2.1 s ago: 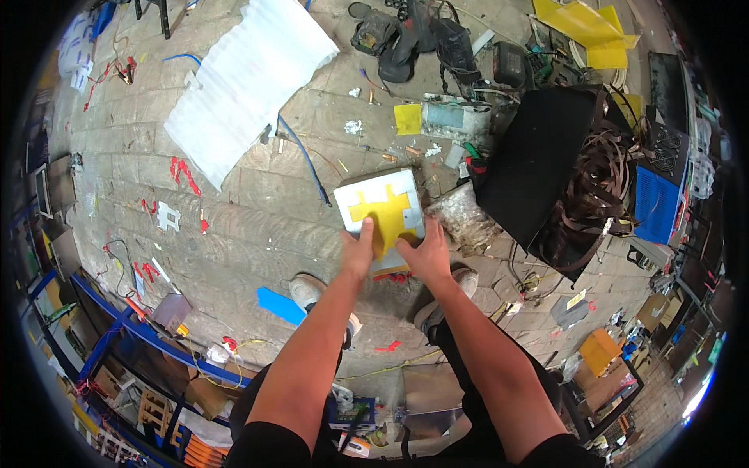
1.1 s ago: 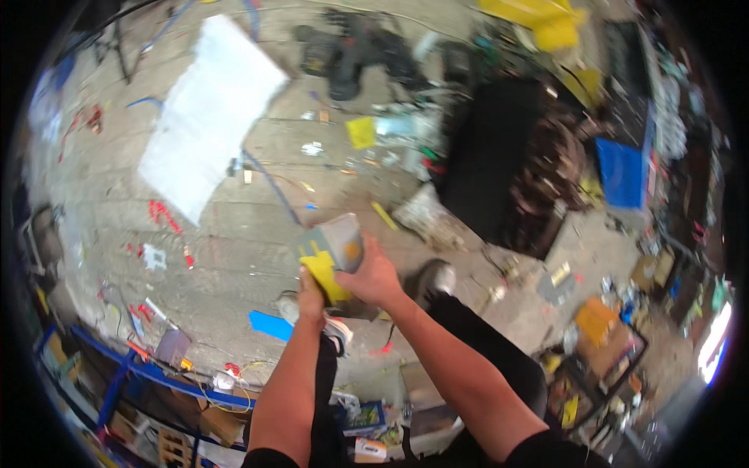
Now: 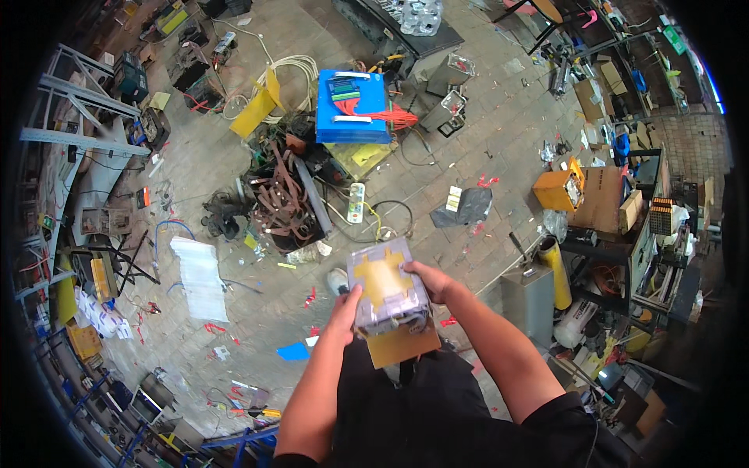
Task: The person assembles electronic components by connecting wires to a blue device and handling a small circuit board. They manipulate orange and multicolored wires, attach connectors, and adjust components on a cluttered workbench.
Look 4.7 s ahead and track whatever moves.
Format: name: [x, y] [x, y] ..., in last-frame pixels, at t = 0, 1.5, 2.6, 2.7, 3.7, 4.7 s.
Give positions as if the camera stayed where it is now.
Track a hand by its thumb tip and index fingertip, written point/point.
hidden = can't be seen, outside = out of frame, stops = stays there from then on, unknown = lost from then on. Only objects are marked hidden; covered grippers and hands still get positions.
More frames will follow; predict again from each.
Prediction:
grey battery pack with yellow tape: [387, 288] [407, 183] stops
left hand: [359, 286]/[362, 293] [398, 199]/[403, 199] [432, 199]/[428, 206] [433, 199]/[429, 205] [424, 194]/[413, 195] [428, 198]/[415, 195]
right hand: [405, 268]/[395, 275] [403, 165]/[404, 172] [439, 183]/[432, 182] stops

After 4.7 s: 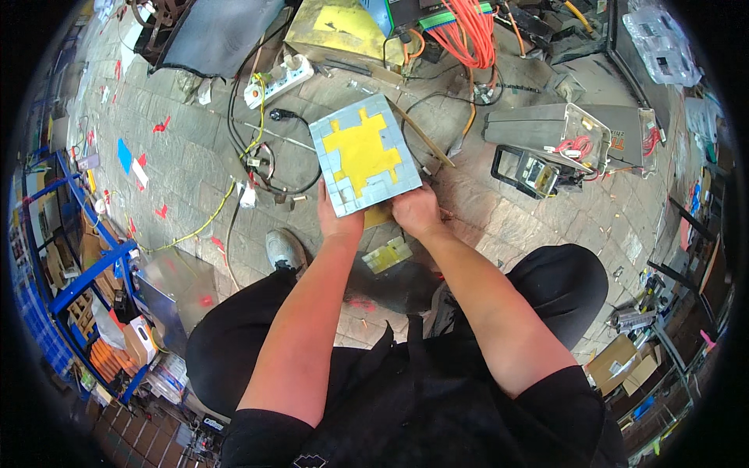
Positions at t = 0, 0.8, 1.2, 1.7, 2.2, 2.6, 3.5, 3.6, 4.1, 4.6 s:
grey battery pack with yellow tape: [365, 156] [362, 158] [360, 160] [364, 156] [362, 157] [362, 160] [401, 180] stops
white plug with thin wires: hidden hidden hidden hidden hidden [403, 200] [413, 195] [420, 194] [408, 201] [401, 200]
left hand: [362, 200]/[355, 174] [360, 195]/[350, 174] [364, 196]/[353, 173] [362, 198]/[355, 174] [360, 198]/[354, 175] [364, 202]/[356, 176] [392, 231]/[374, 238] [410, 237]/[392, 240] [484, 64]/[468, 50] outside
right hand: [395, 200]/[394, 196] [393, 198]/[390, 191] [394, 201]/[395, 195] [394, 201]/[396, 197] [400, 200]/[401, 199] [409, 202]/[411, 196] [416, 198]/[408, 196] [418, 197]/[410, 196] [411, 203]/[403, 203] [400, 202]/[396, 199]

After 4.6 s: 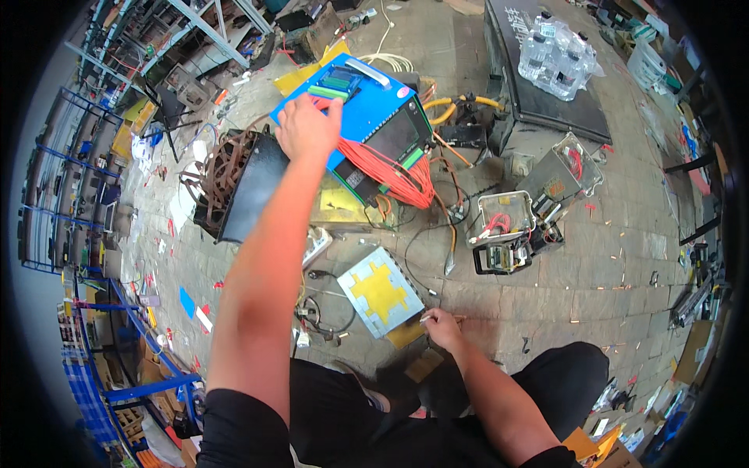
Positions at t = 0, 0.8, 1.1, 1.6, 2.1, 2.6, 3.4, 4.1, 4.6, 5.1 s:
blue circuit board with orange wire bundle: [336, 85] [348, 185] [377, 274] [415, 285] [412, 278] [413, 292] [407, 286] [423, 289] stops
white plug with thin wires: [426, 318] [431, 305] [433, 297] [424, 299] [415, 303] [419, 303] [414, 300] stops
left hand: [339, 108]/[314, 113] [346, 214]/[345, 203] [379, 298]/[378, 290] [401, 301]/[399, 274] [400, 280]/[403, 263] [403, 294]/[403, 292] [397, 275]/[374, 260] [417, 294]/[418, 286] stops
right hand: [425, 319]/[423, 319] [432, 308]/[428, 307] [434, 300]/[431, 299] [425, 300]/[421, 301] [415, 304]/[412, 305] [416, 302]/[414, 307] [414, 301]/[412, 303] stops

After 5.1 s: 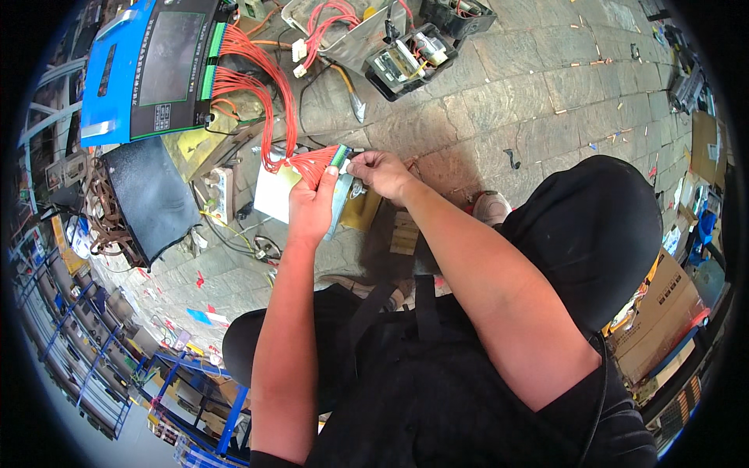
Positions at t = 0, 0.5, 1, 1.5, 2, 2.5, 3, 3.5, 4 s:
blue circuit board with orange wire bundle: [338, 158] [339, 157] [340, 157] [342, 155] [342, 155] [361, 142] [353, 133] stops
white plug with thin wires: [345, 166] [346, 165] [347, 164] [348, 163] [347, 163] [356, 155] stops
left hand: [332, 169]/[334, 162] [334, 169]/[337, 164] [334, 168]/[337, 164] [337, 169]/[338, 169] [337, 166]/[338, 165] [350, 147]/[349, 146] [342, 134]/[342, 133] [343, 130]/[343, 131] [348, 132]/[348, 130]
right hand: [347, 168]/[348, 172] [347, 167]/[348, 171] [347, 167]/[348, 171] [348, 168]/[349, 172] [346, 167]/[347, 170] [354, 158]/[352, 162] [360, 153]/[356, 157] stops

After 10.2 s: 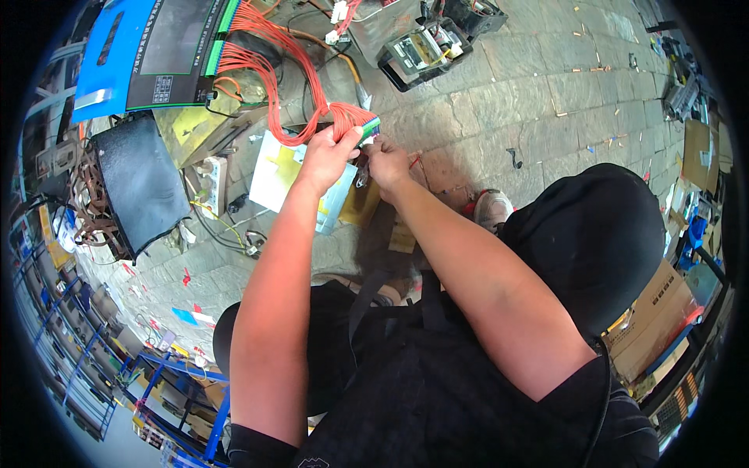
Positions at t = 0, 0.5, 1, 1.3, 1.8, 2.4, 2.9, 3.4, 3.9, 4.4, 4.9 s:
blue circuit board with orange wire bundle: [369, 129] [370, 126] [362, 128] [359, 125] [364, 126] [368, 128] [366, 129] [374, 141] [354, 150] [334, 182] [314, 172]
white plug with thin wires: [366, 142] hidden hidden hidden [366, 140] [370, 142] [374, 151] [387, 159] stops
left hand: [359, 127]/[362, 125] [363, 129]/[367, 125] [358, 132]/[363, 130] [359, 130]/[363, 128] [351, 121]/[356, 119] [362, 128]/[368, 125] [358, 118]/[363, 116] [371, 121]/[355, 119] [358, 136]/[345, 133] [264, 205]/[257, 181] [276, 218]/[265, 177]
right hand: [367, 143]/[362, 148] [366, 138]/[363, 144] [362, 140]/[362, 150] [365, 138]/[364, 149] [368, 142]/[367, 151] [373, 138]/[365, 148] [401, 145]/[387, 145] [402, 157]/[401, 154] [418, 148]/[423, 148] [351, 125]/[360, 119] [412, 199]/[397, 168]

